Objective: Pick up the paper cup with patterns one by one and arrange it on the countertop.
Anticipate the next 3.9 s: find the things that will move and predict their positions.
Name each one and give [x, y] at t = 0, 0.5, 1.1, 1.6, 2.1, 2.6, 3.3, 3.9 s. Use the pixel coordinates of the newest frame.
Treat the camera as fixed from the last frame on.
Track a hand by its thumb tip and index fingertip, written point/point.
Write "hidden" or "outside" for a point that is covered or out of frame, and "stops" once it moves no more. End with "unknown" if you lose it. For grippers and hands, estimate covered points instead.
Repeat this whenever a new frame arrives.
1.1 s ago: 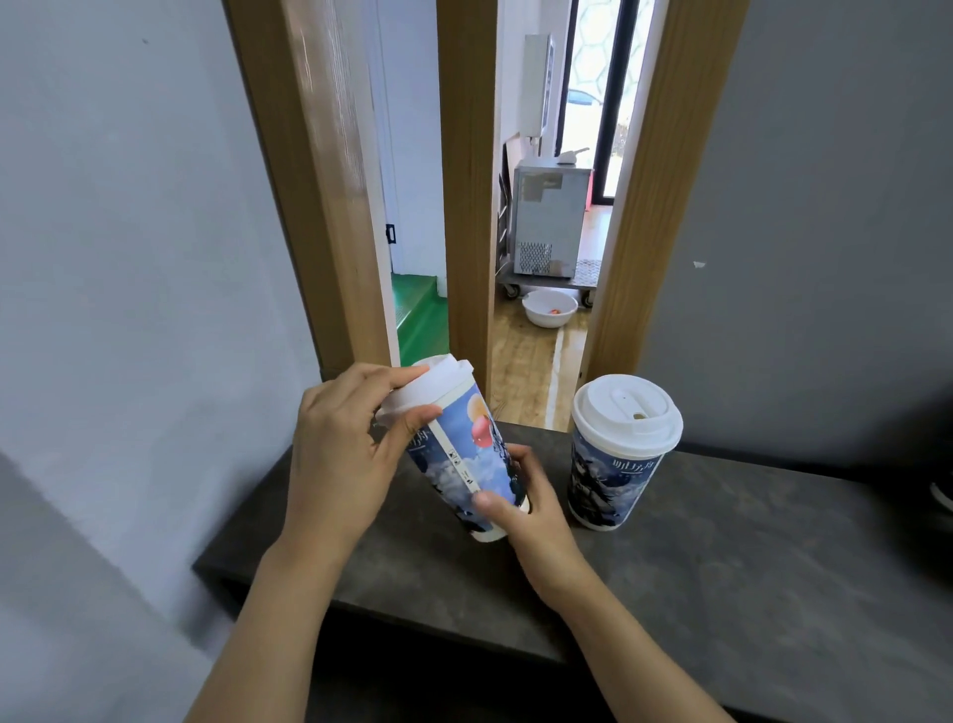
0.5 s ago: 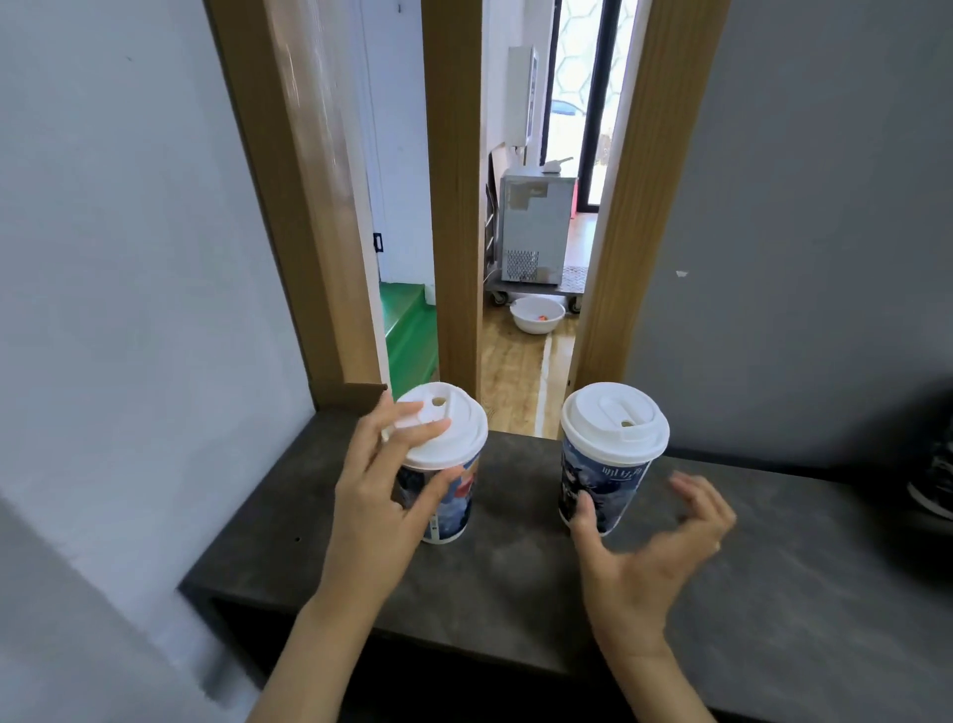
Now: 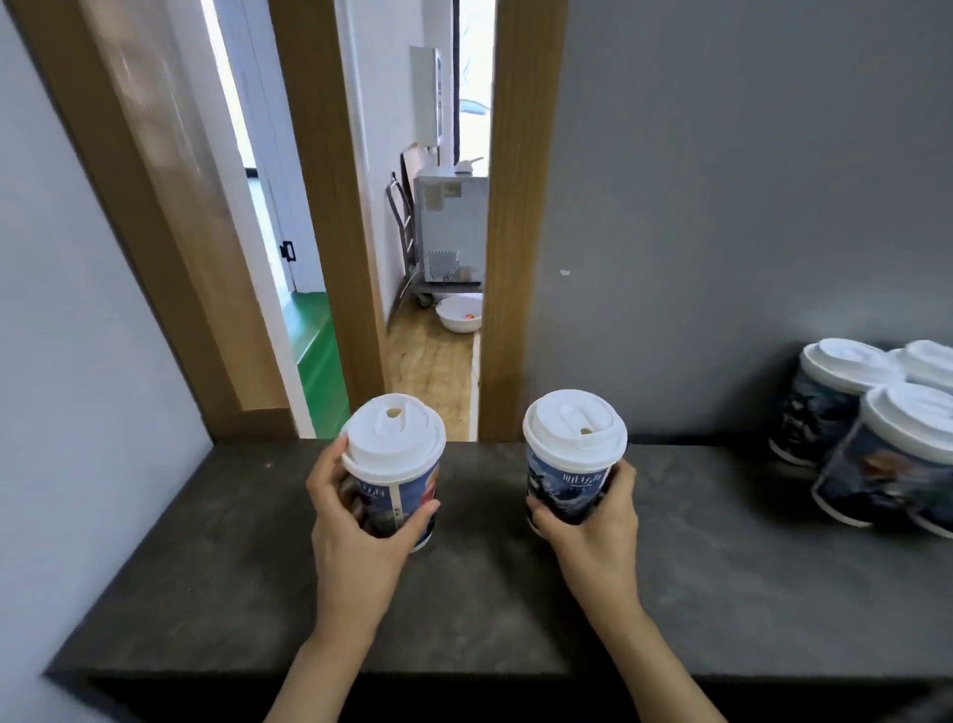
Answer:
blue patterned paper cup with white lid: [395, 470] [626, 453] [685, 417] [697, 402] [731, 397] [734, 389] stops
blue patterned paper cup with white lid: [570, 462] [773, 485] [789, 454] [802, 462] [806, 463] [799, 456] stops
left hand: [438, 517]/[353, 438] [658, 514]/[600, 423] [705, 469]/[653, 386] [714, 451]/[678, 406] [718, 450]/[702, 416] [715, 453]/[701, 417] [735, 452]/[707, 423] [734, 455]/[700, 414]
right hand: [527, 505]/[587, 453] [714, 526]/[782, 484] [732, 495]/[808, 451] [733, 505]/[817, 466] [751, 515]/[832, 472] [748, 504]/[824, 475] [745, 500]/[812, 474] [748, 505]/[808, 483]

